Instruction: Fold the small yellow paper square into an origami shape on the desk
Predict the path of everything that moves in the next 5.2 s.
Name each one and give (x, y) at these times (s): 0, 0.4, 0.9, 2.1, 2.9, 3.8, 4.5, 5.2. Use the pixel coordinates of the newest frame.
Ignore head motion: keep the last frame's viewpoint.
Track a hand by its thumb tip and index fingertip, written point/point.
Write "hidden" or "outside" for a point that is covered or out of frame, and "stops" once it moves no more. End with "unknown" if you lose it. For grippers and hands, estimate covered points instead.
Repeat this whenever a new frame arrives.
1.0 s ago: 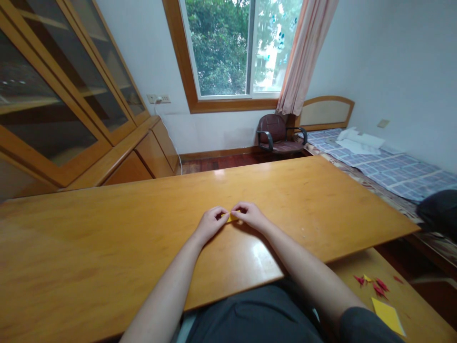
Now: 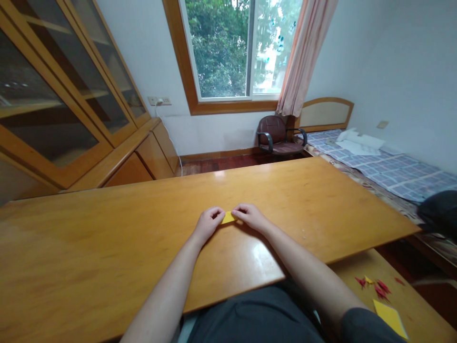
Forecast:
left hand: (224, 213)/(223, 219) (222, 212)/(222, 218) (219, 207)/(219, 209) (225, 213)/(225, 216) (226, 213)/(226, 216) (224, 213)/(224, 216) (218, 207)/(219, 208) (223, 210)/(222, 213)
right hand: (232, 213)/(233, 217) (236, 209)/(237, 212) (237, 207)/(238, 210) (237, 211)/(236, 214) (236, 210)/(235, 214) (235, 211)/(235, 214) (239, 206)/(239, 210) (235, 209)/(235, 213)

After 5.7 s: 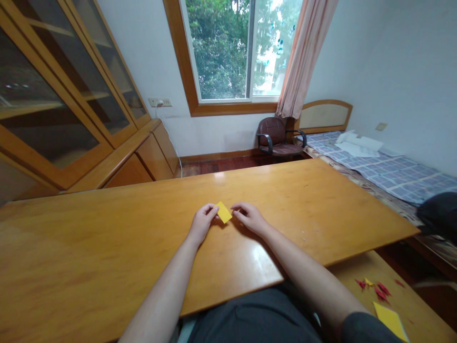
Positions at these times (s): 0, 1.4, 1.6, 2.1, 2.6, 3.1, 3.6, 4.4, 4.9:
small folded yellow paper: (224, 212) (229, 209) (228, 209) (229, 209) (229, 212) (229, 214) (231, 217) (232, 221) (229, 215)
left hand: (219, 208)/(219, 211) (225, 217)/(226, 211) (225, 217)/(226, 215) (229, 218)/(227, 213) (228, 216)/(228, 211) (228, 217)/(229, 212) (229, 217)/(229, 214) (231, 219)/(231, 223) (226, 215)/(226, 218)

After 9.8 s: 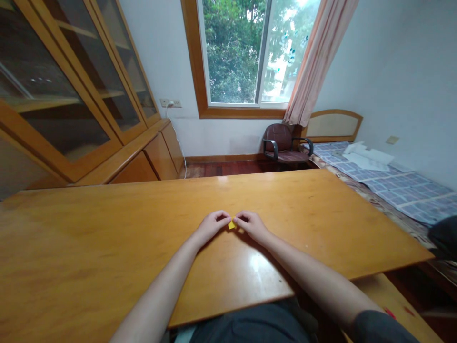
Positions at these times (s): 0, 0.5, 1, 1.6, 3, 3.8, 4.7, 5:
small folded yellow paper: (232, 225) (232, 224) (232, 225) (232, 224) (231, 223) (226, 215) (234, 216) (233, 221)
left hand: (231, 219)/(230, 223) (232, 218)/(231, 222) (232, 219)/(231, 222) (232, 219)/(231, 223) (230, 219)/(229, 222) (223, 213)/(222, 216) (225, 213)/(225, 216) (232, 219)/(231, 221)

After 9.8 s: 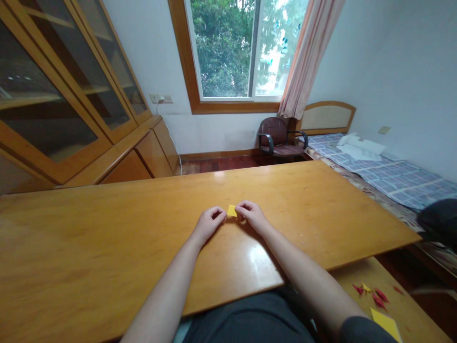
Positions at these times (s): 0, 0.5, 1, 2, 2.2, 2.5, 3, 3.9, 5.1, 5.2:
small folded yellow paper: (232, 211) (229, 219) (228, 222) (228, 218) (228, 221) (228, 221) stops
right hand: (236, 208)/(238, 212) (231, 215)/(232, 218) stops

